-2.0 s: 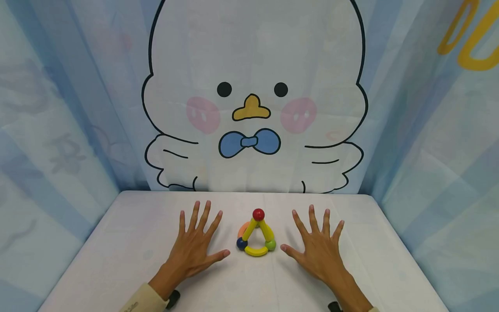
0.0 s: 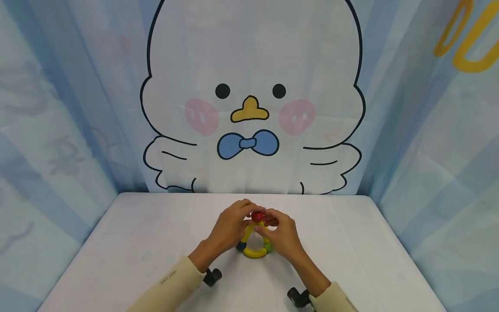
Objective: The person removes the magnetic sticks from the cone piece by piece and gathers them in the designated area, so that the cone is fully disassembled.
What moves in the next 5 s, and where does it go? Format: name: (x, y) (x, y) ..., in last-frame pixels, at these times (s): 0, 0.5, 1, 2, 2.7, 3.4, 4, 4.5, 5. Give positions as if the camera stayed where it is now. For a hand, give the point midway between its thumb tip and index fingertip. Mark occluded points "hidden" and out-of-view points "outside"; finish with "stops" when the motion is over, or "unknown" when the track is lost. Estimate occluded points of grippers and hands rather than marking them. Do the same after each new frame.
red magnetic ball: (257, 217) (257, 216) (251, 214) (214, 215) (190, 213) (177, 217) stops
left hand: (260, 215) (258, 217) (254, 214) (218, 214) (193, 213) (180, 216) (180, 215) (198, 211) (240, 220)

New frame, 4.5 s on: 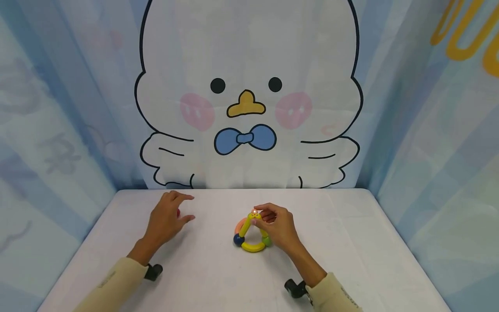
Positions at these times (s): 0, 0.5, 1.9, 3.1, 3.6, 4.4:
straight yellow magnetic stick: (246, 226) (245, 227) (237, 227) (221, 237) (221, 242) (211, 243)
left hand: (196, 207) (238, 216) (244, 218) (212, 236) (212, 243) (252, 213)

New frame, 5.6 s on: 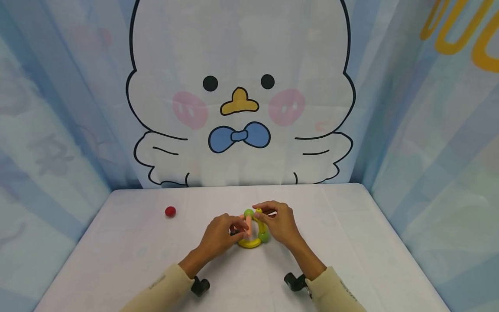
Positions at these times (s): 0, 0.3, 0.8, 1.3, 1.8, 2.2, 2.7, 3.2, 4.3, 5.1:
straight yellow magnetic stick: (202, 241) (202, 241) (202, 241) (202, 241) (202, 241) (202, 241) (202, 241) (202, 241) (212, 239) (213, 240)
straight yellow magnetic stick: (261, 224) (261, 224) (264, 222) (273, 223) (282, 230) stops
left hand: (249, 232) (250, 237) (250, 236) (250, 237) (250, 237) (251, 237) (244, 233) (224, 238) (222, 240) (220, 241)
right hand: (255, 210) (255, 210) (261, 211) (275, 215) (290, 226) (290, 234) (285, 228) (262, 223) (235, 233) (235, 233)

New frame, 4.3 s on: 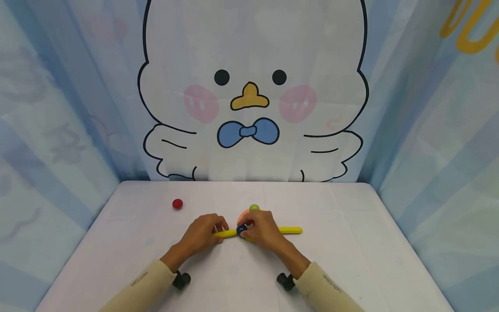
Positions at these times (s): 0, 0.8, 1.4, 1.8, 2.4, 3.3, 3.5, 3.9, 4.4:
straight yellow magnetic stick: (225, 234) (223, 235) (212, 236) (199, 241) (177, 251) (159, 256) stops
left hand: (228, 235) (226, 236) (214, 237) (200, 243) (179, 252) (163, 255) (164, 256) (171, 253) (196, 245)

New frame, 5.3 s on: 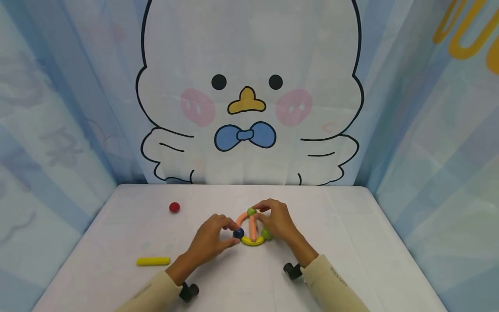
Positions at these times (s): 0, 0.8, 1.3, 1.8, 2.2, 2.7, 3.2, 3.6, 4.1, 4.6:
straight peach magnetic stick: (253, 228) (253, 229) (248, 226) (240, 221) (240, 220) (239, 221) (234, 222) (223, 222) (203, 226) (180, 231)
left hand: (241, 234) (255, 235) (249, 228) (237, 224) (239, 223) (235, 223) (229, 222) (219, 222) (199, 225) (176, 231)

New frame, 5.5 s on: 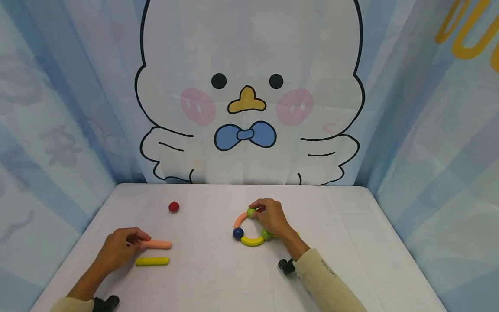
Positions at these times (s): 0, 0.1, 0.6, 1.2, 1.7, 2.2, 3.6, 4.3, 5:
straight yellow magnetic stick: (276, 236) (276, 236) (276, 236) (276, 236) (276, 236) (276, 236) (284, 237) (299, 238) (338, 240)
left hand: (150, 241) (151, 241) (153, 243) (165, 232) (201, 225) (239, 228) (269, 233) stops
right hand: (252, 210) (252, 210) (252, 210) (254, 208) (263, 210) (275, 223) (278, 235) (294, 236) (331, 238)

